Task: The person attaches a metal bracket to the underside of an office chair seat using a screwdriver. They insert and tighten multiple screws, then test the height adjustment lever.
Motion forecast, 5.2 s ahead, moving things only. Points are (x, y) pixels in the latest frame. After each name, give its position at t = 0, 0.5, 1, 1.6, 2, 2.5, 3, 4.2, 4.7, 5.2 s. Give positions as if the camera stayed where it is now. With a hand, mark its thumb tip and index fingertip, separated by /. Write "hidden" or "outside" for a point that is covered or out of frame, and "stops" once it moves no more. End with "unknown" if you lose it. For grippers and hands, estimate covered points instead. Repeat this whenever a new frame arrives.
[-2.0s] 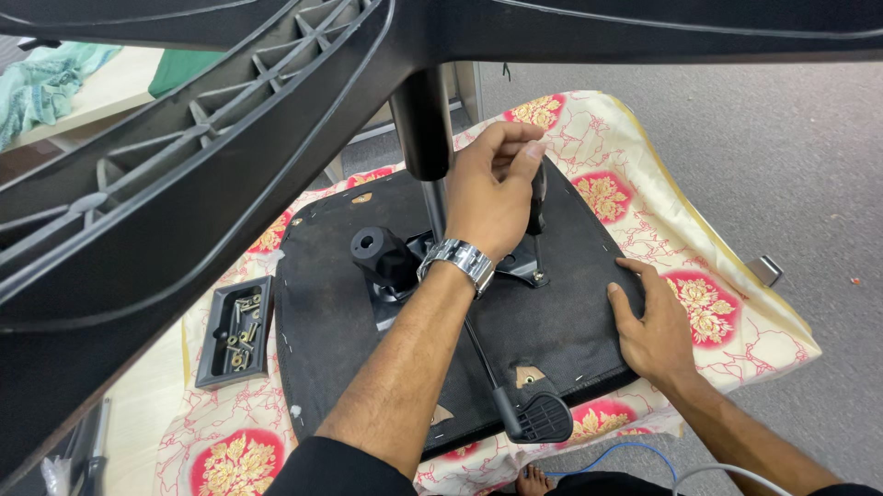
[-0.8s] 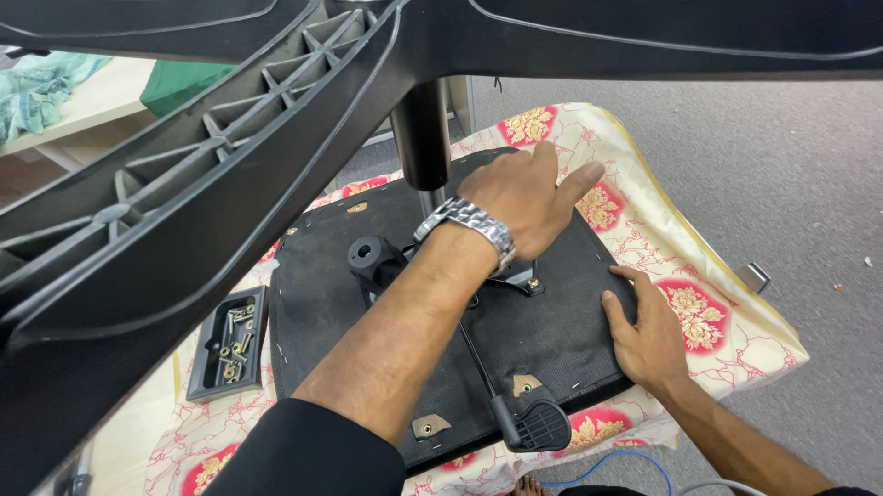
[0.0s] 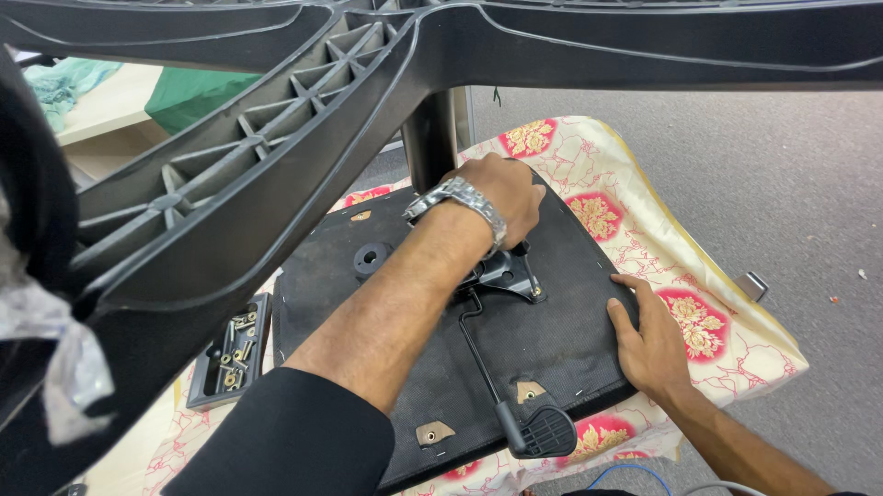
black-handled screwdriver: (521, 247) (534, 251) (533, 260) (528, 236) (529, 233) (521, 230) (514, 254) (529, 254) stops
left hand: (538, 196)/(513, 204) (573, 215)/(534, 205) (585, 233)/(548, 193) (569, 188)/(524, 186) (553, 238)/(536, 205) (531, 231)/(531, 200) (547, 211)/(516, 201) (551, 229)/(550, 202) (546, 215)/(524, 199) (549, 221)/(535, 201)

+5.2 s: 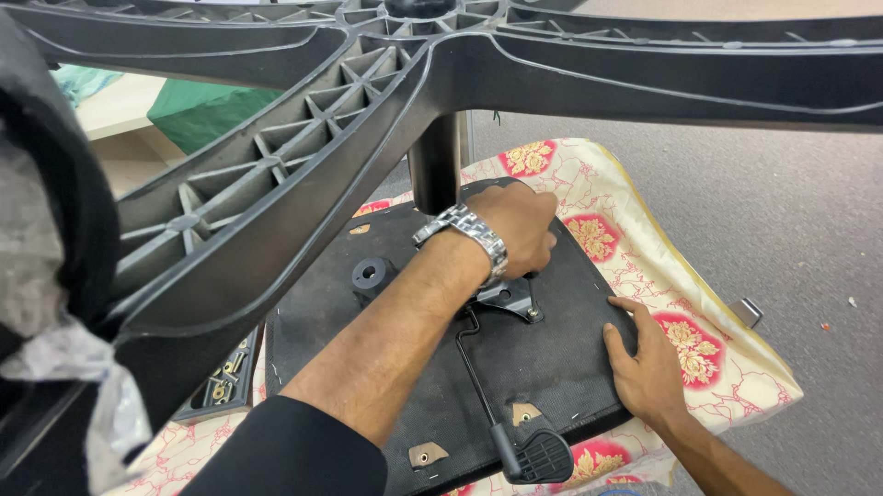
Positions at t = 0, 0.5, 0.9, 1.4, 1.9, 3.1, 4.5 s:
left hand: (553, 245)/(538, 225) (532, 261)/(536, 246) (540, 254)/(543, 228) (530, 248)/(535, 239) (544, 256)/(542, 251) (565, 232)/(524, 194) (533, 258)/(538, 243)

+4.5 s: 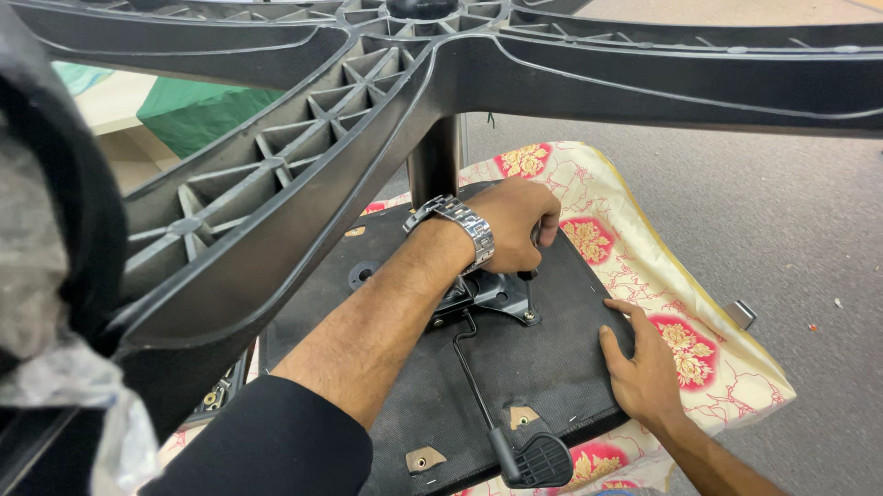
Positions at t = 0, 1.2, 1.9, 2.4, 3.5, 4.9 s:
black-handled screwdriver: (527, 269) (524, 268) (525, 269) (527, 261) (527, 281) (559, 239)
left hand: (530, 257)/(535, 241) (580, 240)/(533, 209) (541, 231)/(530, 224) (527, 264)/(535, 235) (610, 249)/(575, 186) (586, 232)/(562, 197)
right hand: (604, 329)/(610, 302) (607, 326)/(615, 297) (608, 325)/(614, 296) (609, 326)/(615, 297) (554, 295)/(564, 254) (554, 261)/(567, 239)

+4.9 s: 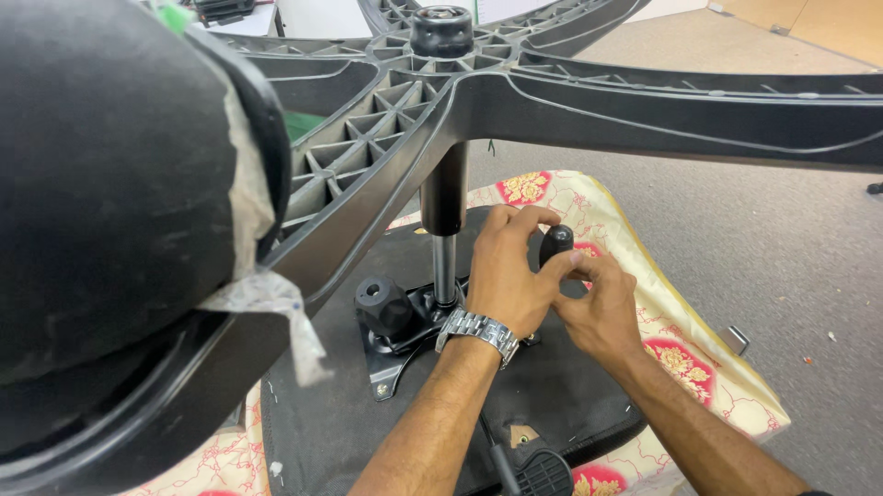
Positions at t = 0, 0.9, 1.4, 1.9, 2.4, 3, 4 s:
black-handled screwdriver: (550, 265) (545, 268) (573, 265) (549, 285) (529, 280) stops
black five-legged chair base: (443, 85) (443, 85) (443, 85) (443, 85) (443, 85) (421, 97) (424, 113)
left hand: (575, 258)/(553, 226) (566, 259)/(539, 236) (454, 457)/(413, 383) (459, 451)/(424, 376) (452, 439)/(425, 368) (379, 230)/(364, 226) (387, 414)/(340, 398)
right hand: (545, 286)/(557, 265) (536, 298)/(540, 284) (568, 267)/(590, 232) (550, 292)/(558, 249) (525, 291)/(534, 252) (523, 294)/(534, 251) (514, 281)/(531, 258)

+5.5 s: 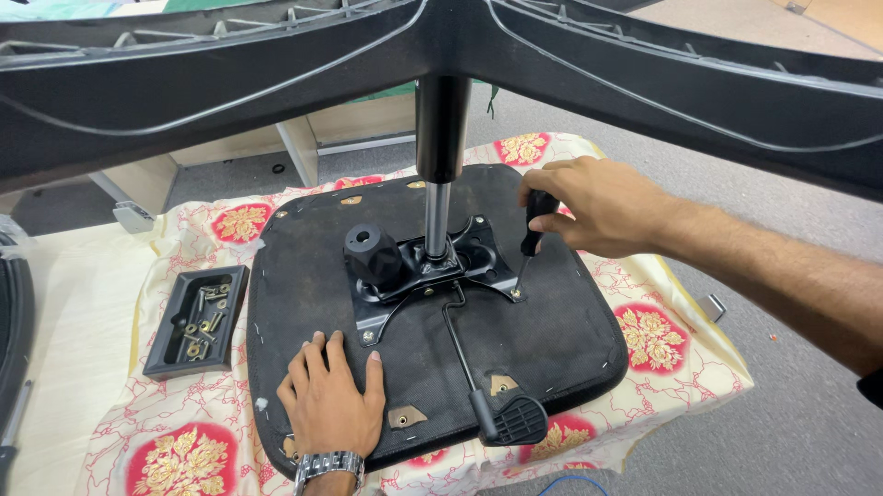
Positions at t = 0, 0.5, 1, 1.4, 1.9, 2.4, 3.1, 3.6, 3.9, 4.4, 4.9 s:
black-handled screwdriver: (534, 234) (538, 228) (523, 247) (521, 246) (526, 243) (523, 235) (527, 237) (549, 242) (546, 247) (543, 244) (557, 239)
right hand: (530, 231)/(521, 203) (536, 216)/(551, 197) (503, 214)/(550, 202) (521, 261)/(526, 238) (517, 241)/(545, 224) (505, 247)/(506, 222) (510, 220)/(542, 208) (551, 247)/(562, 226) (555, 263)/(558, 235) (540, 249)/(565, 236) (552, 238)/(572, 223)

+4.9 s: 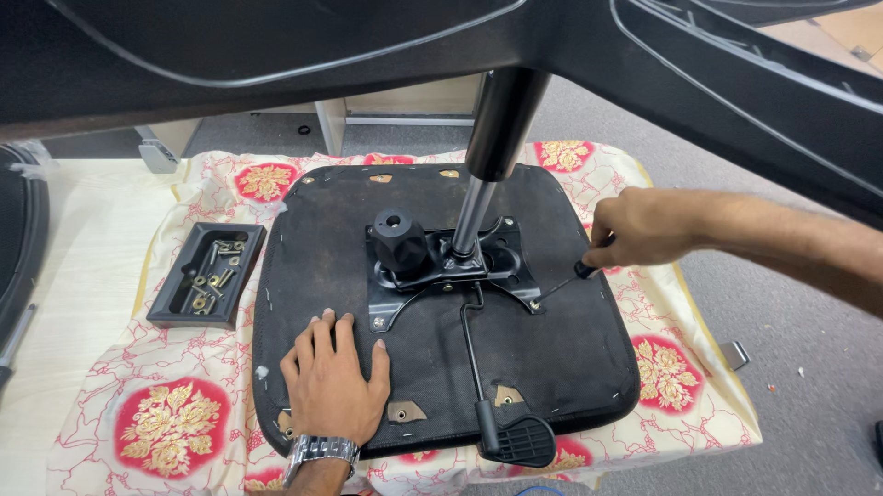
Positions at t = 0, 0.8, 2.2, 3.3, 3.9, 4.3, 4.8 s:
black-handled screwdriver: (590, 263) (565, 262) (558, 266) (578, 257) (575, 264) (567, 265) (578, 265)
right hand: (587, 261)/(608, 250) (563, 268)/(583, 246) (554, 255)/(598, 256) (571, 255)/(588, 243) (569, 259)/(587, 248) (570, 253)/(601, 247) (577, 252)/(613, 259)

